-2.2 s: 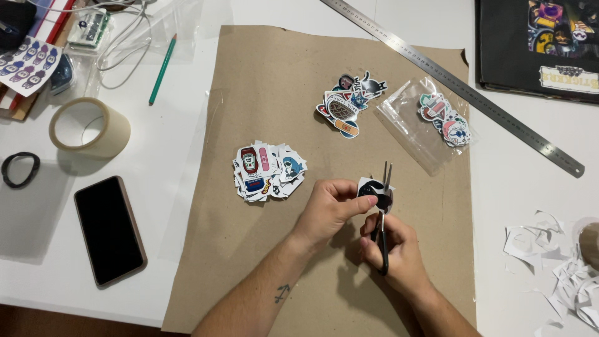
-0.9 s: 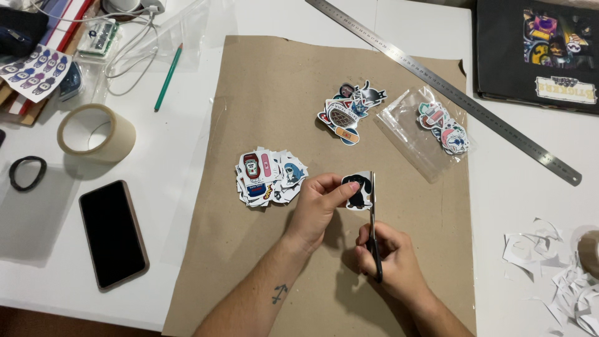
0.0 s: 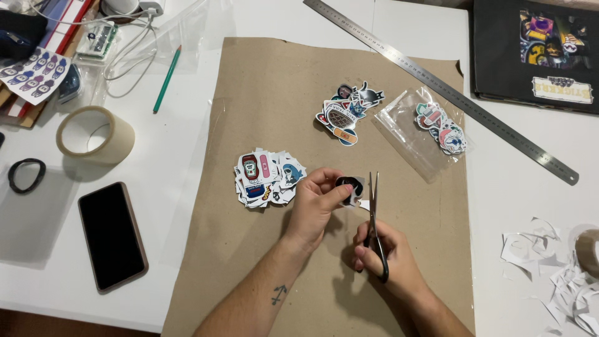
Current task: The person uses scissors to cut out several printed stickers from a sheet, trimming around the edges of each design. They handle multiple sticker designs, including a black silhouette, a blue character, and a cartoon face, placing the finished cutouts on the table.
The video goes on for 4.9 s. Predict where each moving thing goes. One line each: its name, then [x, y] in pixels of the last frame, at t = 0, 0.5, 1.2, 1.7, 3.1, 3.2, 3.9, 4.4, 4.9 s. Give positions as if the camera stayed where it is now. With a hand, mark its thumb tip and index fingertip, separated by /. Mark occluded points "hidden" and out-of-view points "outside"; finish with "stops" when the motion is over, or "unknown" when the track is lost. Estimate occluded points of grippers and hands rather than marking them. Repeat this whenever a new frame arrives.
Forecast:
black silhouette sticker: [350, 191] [355, 193] [361, 201] [361, 201] [356, 198] stops
left hand: [352, 188]/[344, 177] [364, 195]/[353, 186] [368, 199]/[356, 193] [368, 200]/[356, 192] [366, 200]/[353, 185] [365, 199]/[352, 185] [364, 197]/[351, 184] [365, 198]/[352, 186] [366, 203]/[354, 186]

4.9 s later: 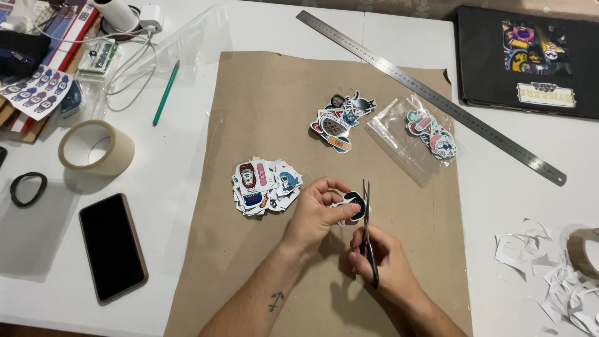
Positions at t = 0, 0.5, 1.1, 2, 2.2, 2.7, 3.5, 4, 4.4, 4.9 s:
black-handled scissors: [366, 231] [365, 231] [366, 231] [364, 231] [365, 231] [375, 224] [383, 222] [440, 268] [444, 268] [439, 242]
black silhouette sticker: [350, 207] [350, 208] [350, 208] [347, 204] [347, 204] [350, 195] [328, 200] stops
left hand: [360, 208]/[348, 192] [358, 210]/[348, 193] [359, 212]/[350, 192] [355, 205]/[348, 189] [356, 205]/[348, 190] [351, 199]/[349, 189] [378, 206]/[371, 192] [386, 209]/[385, 205] [386, 199]/[388, 193] [439, 226]/[470, 213]
right hand: [349, 254]/[356, 250] [348, 254]/[357, 252] [350, 254]/[356, 250] [350, 254]/[357, 254] [350, 255]/[358, 254] [366, 247]/[363, 243] [397, 233]/[375, 241] [431, 304]/[403, 267] [403, 309]/[413, 280] [389, 293]/[398, 246]

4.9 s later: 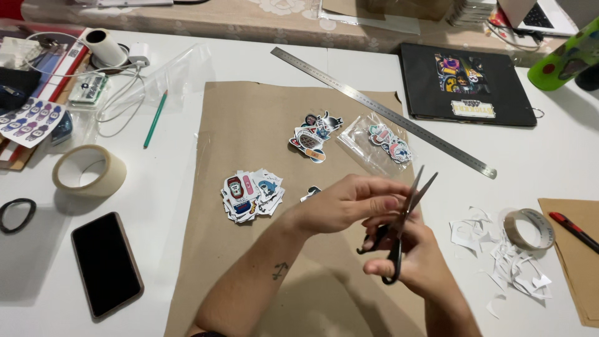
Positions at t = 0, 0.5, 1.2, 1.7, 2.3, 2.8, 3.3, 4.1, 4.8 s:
black-handled scissors: [401, 223] [331, 194] [268, 158] [269, 153] [258, 151] [227, 153] [215, 151] [243, 150] [282, 181]
black silhouette sticker: [311, 193] [311, 193] [311, 193] [311, 193] [311, 193] [304, 196] [307, 196] [321, 132] [321, 132]
left hand: [397, 205]/[418, 195] [339, 171]/[354, 173] [258, 140]/[276, 140] [261, 136]/[278, 136] [247, 134]/[266, 132] [209, 134]/[233, 131] [196, 136]/[220, 132] [232, 132]/[251, 132] [278, 156]/[296, 153]
right hand: [366, 269]/[370, 232] [359, 193]/[355, 180] [382, 218]/[389, 195] [342, 253]/[350, 217] [445, 208]/[436, 186] [305, 216]/[318, 200] [307, 208]/[323, 205] [273, 171]/[265, 151] [307, 236]/[285, 172]

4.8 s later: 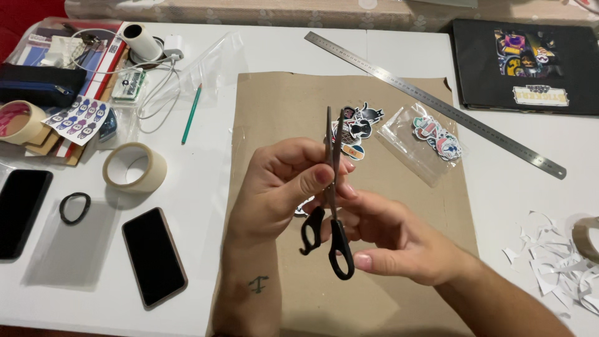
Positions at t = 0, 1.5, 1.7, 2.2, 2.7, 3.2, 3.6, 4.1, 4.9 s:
black-handled scissors: [330, 198] [449, 187] [493, 167] [458, 163] [482, 161] [480, 165] [473, 165] [404, 192] [402, 195]
blue character sticker: hidden [386, 178] [413, 183] [418, 172] [407, 164] [402, 162] [407, 167] [381, 159] [385, 167]
left hand: [329, 173]/[346, 166] [397, 186]/[402, 184] [427, 196]/[424, 189] [419, 169]/[415, 170] [416, 171]/[410, 173] [415, 163]/[403, 175] [421, 171]/[413, 167] [386, 150]/[383, 152] [391, 160]/[387, 161]
right hand: [358, 260]/[334, 187] [406, 204]/[424, 197] [438, 200]/[462, 183] [410, 197]/[429, 186] [424, 185]/[450, 175] [421, 193]/[446, 182] [419, 185]/[442, 179] [372, 229]/[379, 218] [369, 227]/[381, 222]

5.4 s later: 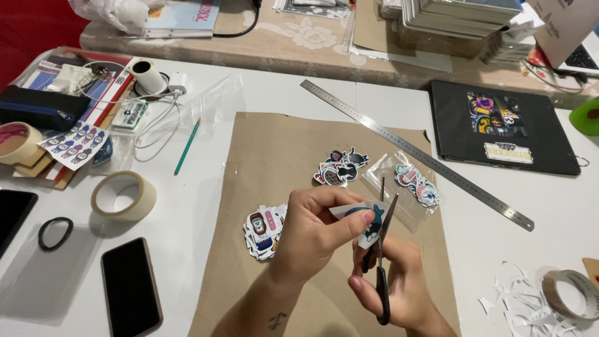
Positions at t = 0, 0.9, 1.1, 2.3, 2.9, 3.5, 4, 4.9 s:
blue character sticker: [364, 220] [362, 220] [364, 222] [372, 221] [369, 219] [354, 199] [364, 193] [378, 201]
left hand: [370, 214]/[367, 217] [368, 215]/[364, 216] [369, 218]/[365, 221] [377, 218]/[374, 223] [373, 217]/[375, 217] [361, 200]/[359, 210] [380, 206]/[372, 216] [389, 212]/[377, 240]
right hand: [350, 275]/[360, 272] [352, 271]/[361, 263] [352, 273]/[358, 262] [354, 266]/[364, 260] [357, 265]/[366, 262] [352, 270]/[361, 266] [354, 268]/[366, 266] [359, 264]/[372, 263]

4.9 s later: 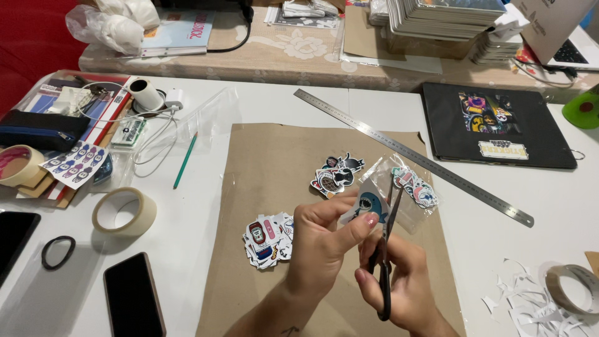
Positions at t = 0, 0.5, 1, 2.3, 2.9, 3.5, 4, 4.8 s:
black-handled scissors: [385, 243] [383, 243] [373, 249] [384, 249] [384, 245] [381, 242] [376, 242] [382, 244]
left hand: [379, 215]/[369, 243] [374, 214]/[376, 204] [359, 204]/[359, 208] [375, 221]/[373, 216] [374, 219]/[372, 207] [368, 212]/[369, 200] [365, 203]/[368, 188] [372, 216]/[370, 202]

